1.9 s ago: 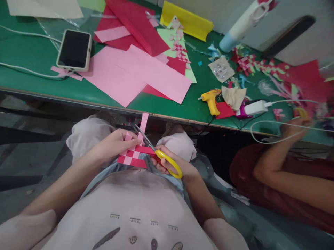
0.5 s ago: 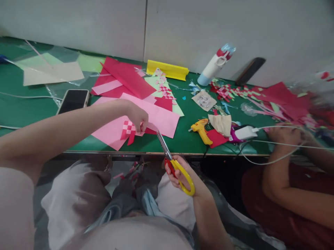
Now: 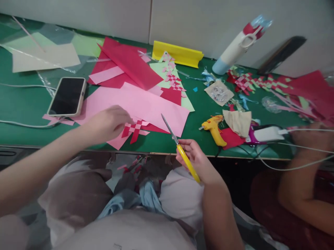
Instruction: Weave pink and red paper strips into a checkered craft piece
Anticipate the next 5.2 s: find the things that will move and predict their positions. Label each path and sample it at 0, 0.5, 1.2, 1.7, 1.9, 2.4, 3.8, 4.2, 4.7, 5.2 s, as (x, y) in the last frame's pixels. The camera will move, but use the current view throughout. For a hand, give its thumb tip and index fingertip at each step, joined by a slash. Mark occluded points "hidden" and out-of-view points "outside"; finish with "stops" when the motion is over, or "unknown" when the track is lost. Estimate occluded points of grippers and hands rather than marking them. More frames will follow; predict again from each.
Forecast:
scissors with red and yellow handles: (181, 150) (169, 121) (168, 119) (173, 114) stops
pink and red woven paper piece: (136, 129) (134, 127) (139, 127) (138, 128) (142, 124) (145, 125) (148, 124) (153, 133) (159, 127) (161, 126)
left hand: (125, 124)/(134, 127) (126, 131)/(131, 127) (133, 135)/(138, 114) (134, 131)/(136, 117) (133, 124)/(136, 120) (136, 130)/(137, 127) (148, 147)/(144, 149) (137, 175)/(134, 181) (153, 177)/(155, 170) (180, 148)/(182, 152)
right hand: (174, 156)/(178, 143) (168, 127)/(174, 115) (171, 122)/(169, 117) (144, 120)/(144, 121) (149, 116)/(149, 116) (152, 115)/(152, 116) (154, 114)/(153, 114) (161, 125)/(161, 124) (166, 121)/(165, 123) (218, 95)/(218, 93)

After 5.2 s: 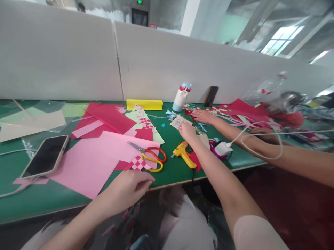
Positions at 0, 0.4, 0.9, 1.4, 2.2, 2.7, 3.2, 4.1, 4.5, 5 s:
clear tray of googly eyes: (178, 122) (177, 125) (170, 139) (164, 146) (154, 153) (150, 155) (153, 159) (151, 159) stops
left hand: (149, 181)/(154, 184) (149, 173)/(153, 176) (147, 166)/(145, 182) (146, 159)/(148, 167) (151, 160)/(151, 160) (150, 163)/(148, 163) (150, 167)/(148, 167) (149, 168)/(147, 167) stops
right hand: (180, 128)/(180, 126) (178, 129)/(178, 130) (174, 148)/(175, 150) (172, 155)/(173, 159) (163, 162)/(164, 164) (157, 149)/(154, 150) (158, 148)/(154, 147) (164, 155)/(162, 157) (160, 156)/(160, 158) (157, 162)/(153, 161)

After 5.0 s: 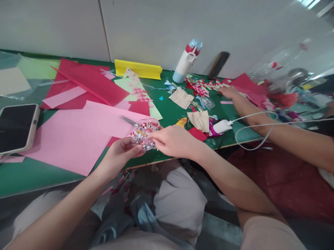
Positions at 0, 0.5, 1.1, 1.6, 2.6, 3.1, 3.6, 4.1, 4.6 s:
clear tray of googly eyes: (146, 135) (146, 135) (148, 136) (148, 135) (148, 136) (148, 136) (157, 145) (167, 116) (170, 109)
left hand: (144, 145)/(143, 143) (145, 145)/(142, 145) (146, 145)/(142, 146) (145, 146)/(143, 146) (145, 146)/(141, 147) (145, 146)/(142, 146) (155, 158)/(153, 158) (150, 154)/(148, 157) (142, 145)/(144, 145)
right hand: (156, 140)/(150, 138) (151, 140)/(150, 141) (153, 131)/(155, 131) (159, 132)/(160, 133) (160, 134)/(160, 133) (159, 137)/(160, 134) (165, 142)/(164, 139) (172, 116)/(173, 115) (173, 107)/(176, 108)

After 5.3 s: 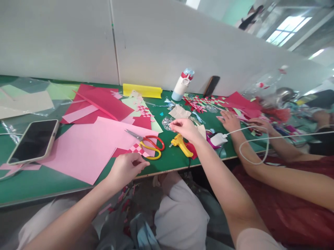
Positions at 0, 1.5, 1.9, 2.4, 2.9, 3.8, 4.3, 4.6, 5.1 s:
left hand: (148, 162)/(143, 168) (118, 155)/(122, 152) (119, 155)/(122, 153) (119, 156)/(122, 155) (120, 156)/(122, 154) (124, 156)/(124, 154) (122, 150)/(123, 149) (123, 151)/(124, 153) (124, 154)/(123, 155)
right hand: (169, 126)/(169, 127) (119, 156)/(120, 154) (119, 156)/(122, 154) (120, 156)/(123, 155) (121, 156)/(123, 154) (123, 156)/(125, 155) (123, 152)/(124, 150) (125, 151)/(123, 151) (124, 154)/(124, 155)

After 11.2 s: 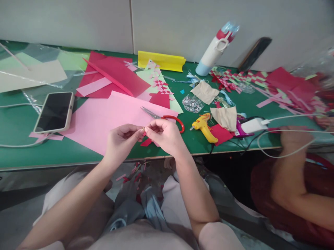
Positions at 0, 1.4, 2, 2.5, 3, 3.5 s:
small googly eye: (145, 129) (147, 132) (149, 128) (148, 128) (147, 130) (162, 121)
right hand: (145, 129)/(146, 132) (148, 136)/(147, 133) (148, 129)/(148, 127) (147, 130)/(147, 127) (147, 130)/(146, 126) (162, 124)/(162, 121)

